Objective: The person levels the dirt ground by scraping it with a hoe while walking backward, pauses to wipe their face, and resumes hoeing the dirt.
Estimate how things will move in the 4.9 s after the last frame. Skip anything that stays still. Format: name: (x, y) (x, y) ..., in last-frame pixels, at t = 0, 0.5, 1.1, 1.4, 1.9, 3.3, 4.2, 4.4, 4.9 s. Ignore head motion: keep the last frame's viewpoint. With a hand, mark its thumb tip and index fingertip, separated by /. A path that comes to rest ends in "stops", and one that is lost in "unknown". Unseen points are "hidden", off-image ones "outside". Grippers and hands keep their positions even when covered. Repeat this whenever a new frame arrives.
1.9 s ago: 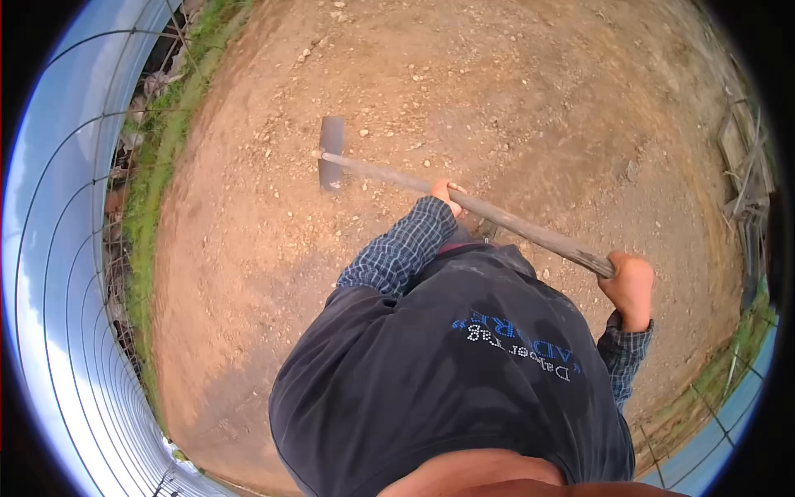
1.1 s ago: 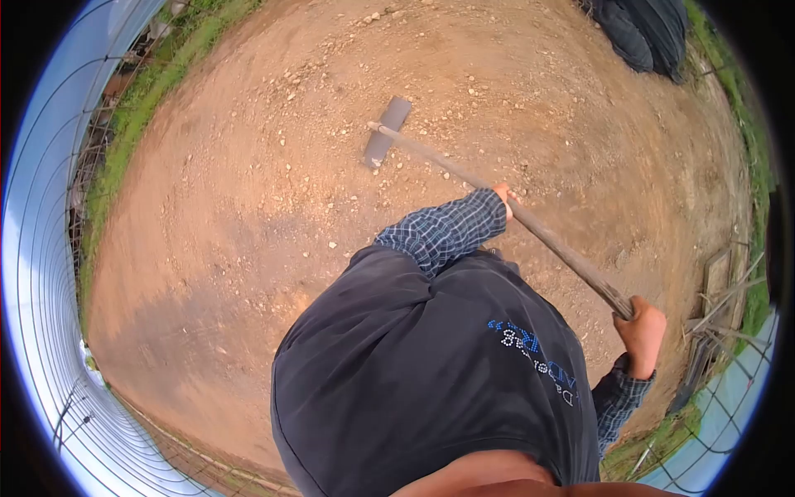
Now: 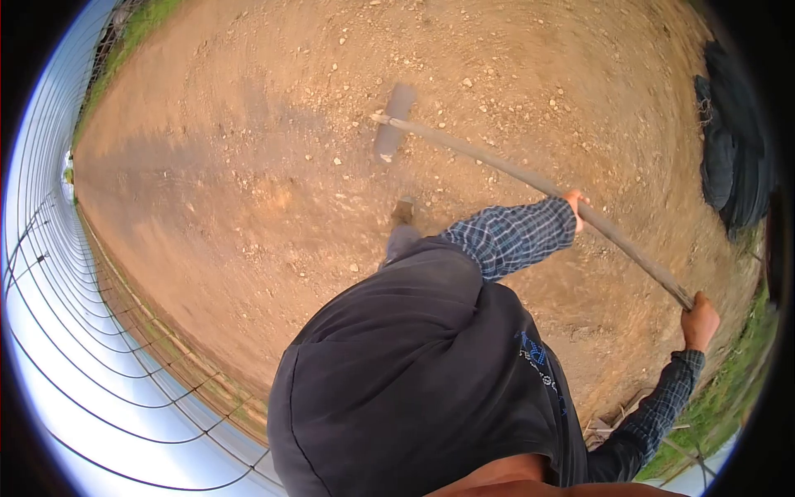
long wooden-handled hoe: (522, 175) (419, 170) (385, 136) (394, 121) (306, 99) (227, 178) (179, 183) (187, 187) (169, 167)
left hand: (578, 192)/(578, 195) (473, 178)/(473, 181) (449, 145)/(450, 148) (455, 135)/(456, 139) (346, 97)/(352, 99) (256, 180)/(255, 183) (201, 186)/(200, 189) (211, 196)/(209, 199) (185, 173)/(184, 175)
right hand: (694, 305)/(697, 304) (609, 277)/(613, 276) (577, 269)/(581, 273) (577, 249)/(581, 251) (416, 129)/(422, 127) (266, 237)/(266, 236) (196, 249)/(202, 247) (196, 265)/(200, 265) (169, 229)/(174, 227)

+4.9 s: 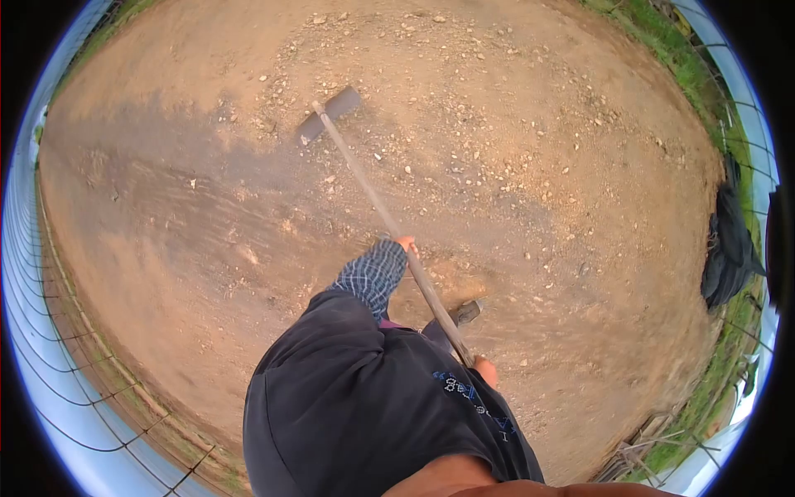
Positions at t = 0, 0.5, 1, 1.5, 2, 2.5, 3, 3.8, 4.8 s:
long wooden-handled hoe: (385, 217) (394, 208) (460, 193) (435, 192) (356, 157) (271, 70) (321, 210) (219, 165) (305, 224)
left hand: (414, 241)/(412, 245) (429, 275)/(426, 277) (471, 241)/(468, 244) (466, 253)/(462, 255) (389, 209)/(387, 212) (291, 81)/(288, 87) (344, 241)/(341, 245) (239, 163)/(237, 167) (337, 234)/(335, 239)
right hand: (463, 367)/(473, 363) (449, 411)/(455, 413) (461, 372)/(467, 375) (494, 383)/(499, 383) (409, 330)/(416, 331) (266, 177)/(280, 178) (381, 441)/(393, 444) (308, 314)/(316, 313) (427, 399)/(431, 399)

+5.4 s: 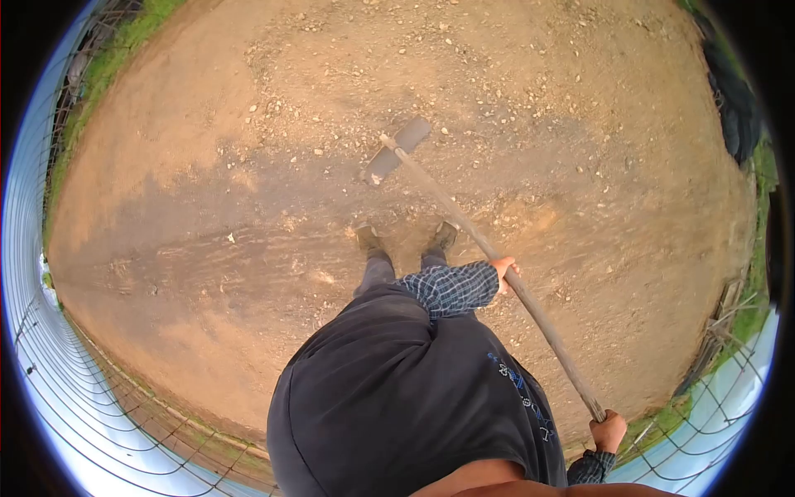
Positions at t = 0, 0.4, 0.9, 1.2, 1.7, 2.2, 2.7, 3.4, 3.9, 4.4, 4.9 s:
long wooden-handled hoe: (479, 239) (435, 192) (432, 217) (378, 218) (228, 222) (286, 257) (233, 250) (216, 259) (237, 247) (177, 189) (244, 213)
left hand: (513, 257)/(512, 262) (448, 192)/(452, 201) (482, 224)/(481, 230) (428, 221)/(428, 228) (259, 215)/(260, 220) (332, 258)/(331, 262) (267, 254)/(267, 258) (249, 265)/(248, 268) (266, 270)/(266, 271) (198, 198)/(198, 203) (263, 278)/(262, 279)
right hand: (595, 423)/(602, 420) (566, 347)/(573, 344) (612, 340)/(617, 337) (574, 322)/(580, 318) (344, 308)/(351, 304) (436, 373)/(443, 370) (318, 353)/(325, 351) (293, 384)/(297, 385) (287, 389)/(293, 391) (219, 307)/(225, 308) (259, 399)/(270, 406)

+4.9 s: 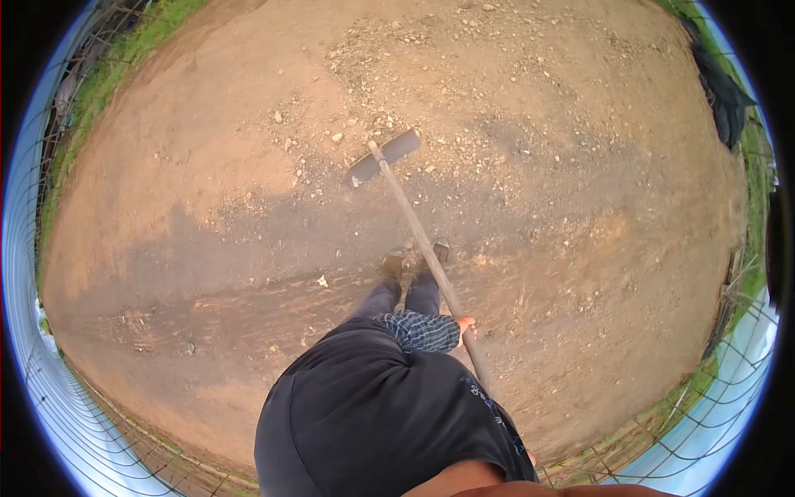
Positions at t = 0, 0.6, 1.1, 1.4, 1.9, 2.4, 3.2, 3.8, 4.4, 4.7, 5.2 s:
long wooden-handled hoe: (427, 250) (392, 158) (432, 209) (405, 124) (422, 189) (366, 173) (395, 237) (274, 179) (381, 269) (333, 253) (331, 299)
left hand: (477, 323)/(474, 324) (411, 179)/(412, 187) (473, 272)/(469, 277) (409, 136)/(410, 144) (474, 247)/(472, 253) (403, 204)/(403, 209) (467, 284)/(465, 287) (298, 184)/(300, 190) (438, 299)/(438, 305) (360, 262)/(363, 269) (365, 304)/(367, 310)
right hand: (507, 449)/(519, 450) (466, 321)/(474, 318) (509, 388)/(513, 387) (459, 261)/(466, 261) (518, 350)/(522, 351) (473, 301)/(479, 297) (538, 373)/(543, 370) (378, 275)/(387, 268) (543, 427)/(551, 423) (458, 387)/(467, 381) (467, 421)/(475, 418)

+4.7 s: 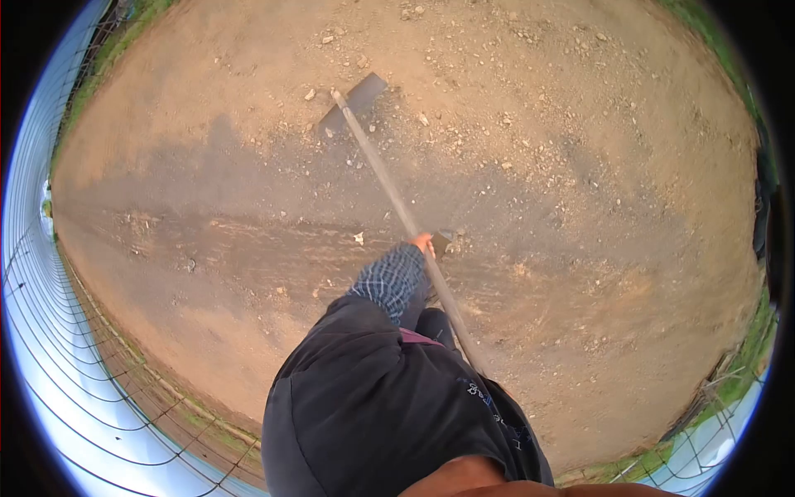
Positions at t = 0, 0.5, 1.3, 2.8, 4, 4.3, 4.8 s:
long wooden-handled hoe: (405, 216) (396, 265) (336, 270) (270, 283) (245, 208) (255, 197) (238, 129)
left hand: (429, 235)/(429, 243) (427, 280)/(426, 288) (371, 279)/(369, 283) (313, 300)/(311, 303) (260, 260)/(260, 261) (265, 264)/(262, 264) (258, 143)/(257, 147)
right hand: (487, 391)/(494, 387) (481, 426)/(489, 425) (439, 430)/(445, 431) (358, 427)/(360, 429) (257, 377)/(269, 384) (264, 359)/(276, 365) (236, 261)/(246, 265)

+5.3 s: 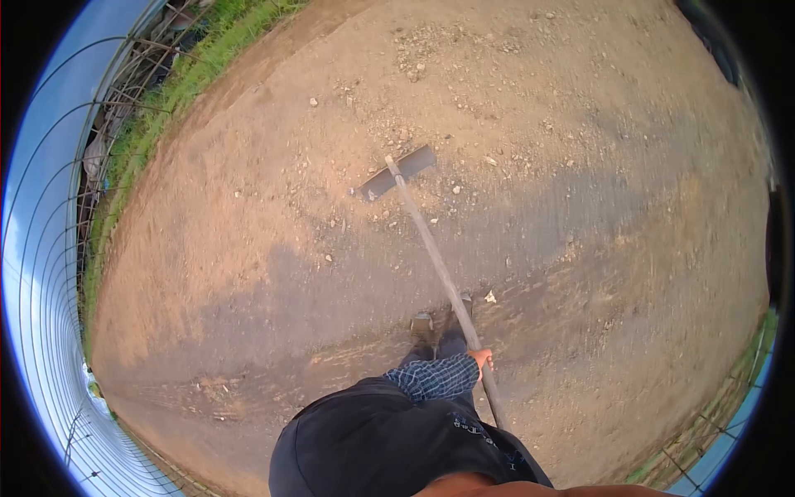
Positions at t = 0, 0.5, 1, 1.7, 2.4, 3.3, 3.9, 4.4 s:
long wooden-handled hoe: (442, 270) (401, 185) (433, 281) (324, 261) (361, 307) (383, 330) (264, 336) (356, 374)
left hand: (491, 353)/(488, 356) (420, 200)/(418, 204) (497, 332)/(494, 335) (358, 277)/(359, 282) (397, 322)/(397, 327) (429, 343)/(429, 348) (284, 328)/(289, 333) (398, 384)/(401, 385)
right hand: (510, 464)/(518, 463) (467, 327)/(477, 326) (561, 429)/(567, 426) (442, 395)/(452, 392) (495, 428)/(503, 426) (550, 442)/(558, 436) (385, 424)/(393, 420) outside/(522, 496)

